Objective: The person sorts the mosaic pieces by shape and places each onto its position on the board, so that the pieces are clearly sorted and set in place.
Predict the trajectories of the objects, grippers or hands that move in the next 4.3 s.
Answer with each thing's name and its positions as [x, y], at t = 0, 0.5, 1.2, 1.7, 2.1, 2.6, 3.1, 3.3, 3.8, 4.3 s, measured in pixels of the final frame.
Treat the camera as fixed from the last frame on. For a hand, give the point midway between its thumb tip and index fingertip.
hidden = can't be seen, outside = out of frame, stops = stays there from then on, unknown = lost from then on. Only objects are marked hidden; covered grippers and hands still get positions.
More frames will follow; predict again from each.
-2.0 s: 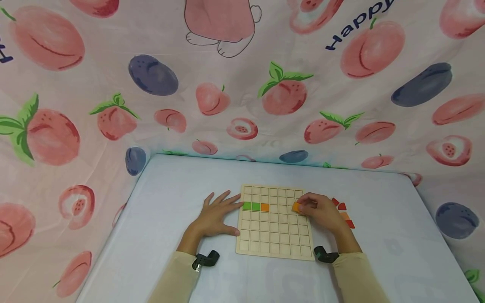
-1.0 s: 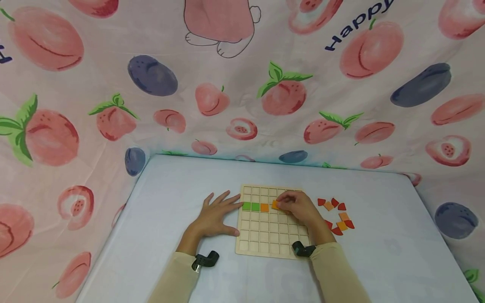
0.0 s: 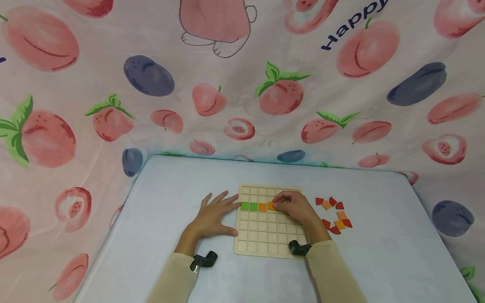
right hand: [274, 203] [274, 204] [273, 205] [273, 205] [274, 207] [274, 207] [288, 203] [300, 202] [327, 211] [336, 219]

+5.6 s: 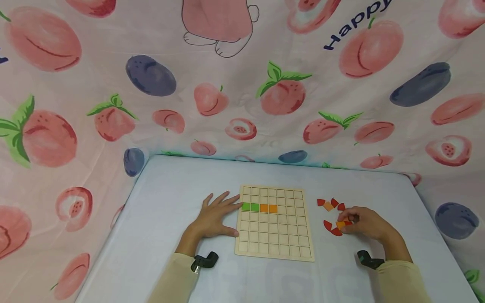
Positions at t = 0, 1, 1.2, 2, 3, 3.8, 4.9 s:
orange square tile: [341, 225] [338, 219] [332, 216] [304, 211] [284, 206] stops
right hand: [339, 225] [336, 216] [331, 213] [306, 208] [286, 203] [283, 205] [283, 207]

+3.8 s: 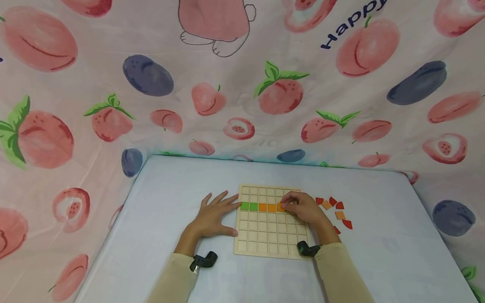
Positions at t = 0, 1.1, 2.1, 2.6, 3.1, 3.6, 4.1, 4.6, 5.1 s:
right hand: [282, 204] [281, 206] [282, 208] [282, 208] [298, 201] [324, 201] [328, 206] [326, 209] [325, 209]

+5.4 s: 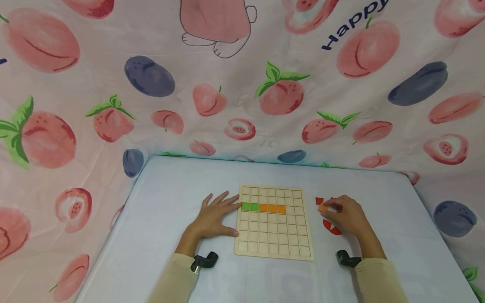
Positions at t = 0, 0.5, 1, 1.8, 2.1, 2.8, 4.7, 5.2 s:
light orange square tile: [323, 209] [313, 208] [302, 207] [291, 209] stops
right hand: [323, 209] [314, 208] [304, 207] [292, 209] [291, 209] [291, 209] [293, 209] [300, 205]

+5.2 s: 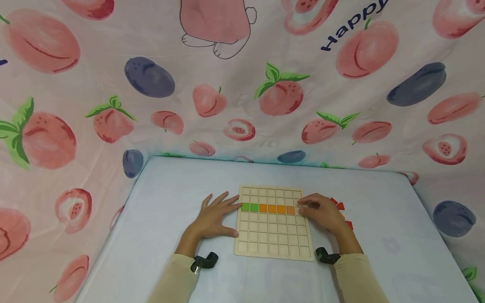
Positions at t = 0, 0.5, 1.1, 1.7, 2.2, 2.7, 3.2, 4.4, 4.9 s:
light orange square tile: hidden hidden [338, 216] [339, 217] [338, 216] [333, 214] [316, 210] [301, 209] [299, 210]
right hand: [299, 205] [321, 202] [340, 213] [339, 216] [338, 214] [333, 209] [318, 206] [304, 206] [301, 206]

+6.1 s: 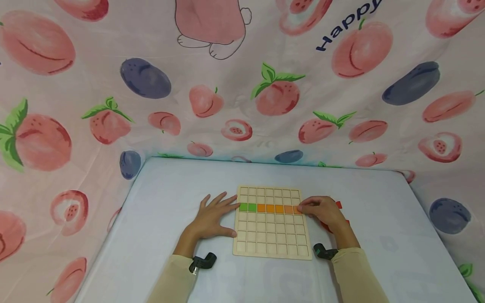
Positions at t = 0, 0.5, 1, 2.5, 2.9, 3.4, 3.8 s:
right hand: [299, 206] [300, 209] [300, 209] [324, 199] [331, 200] stops

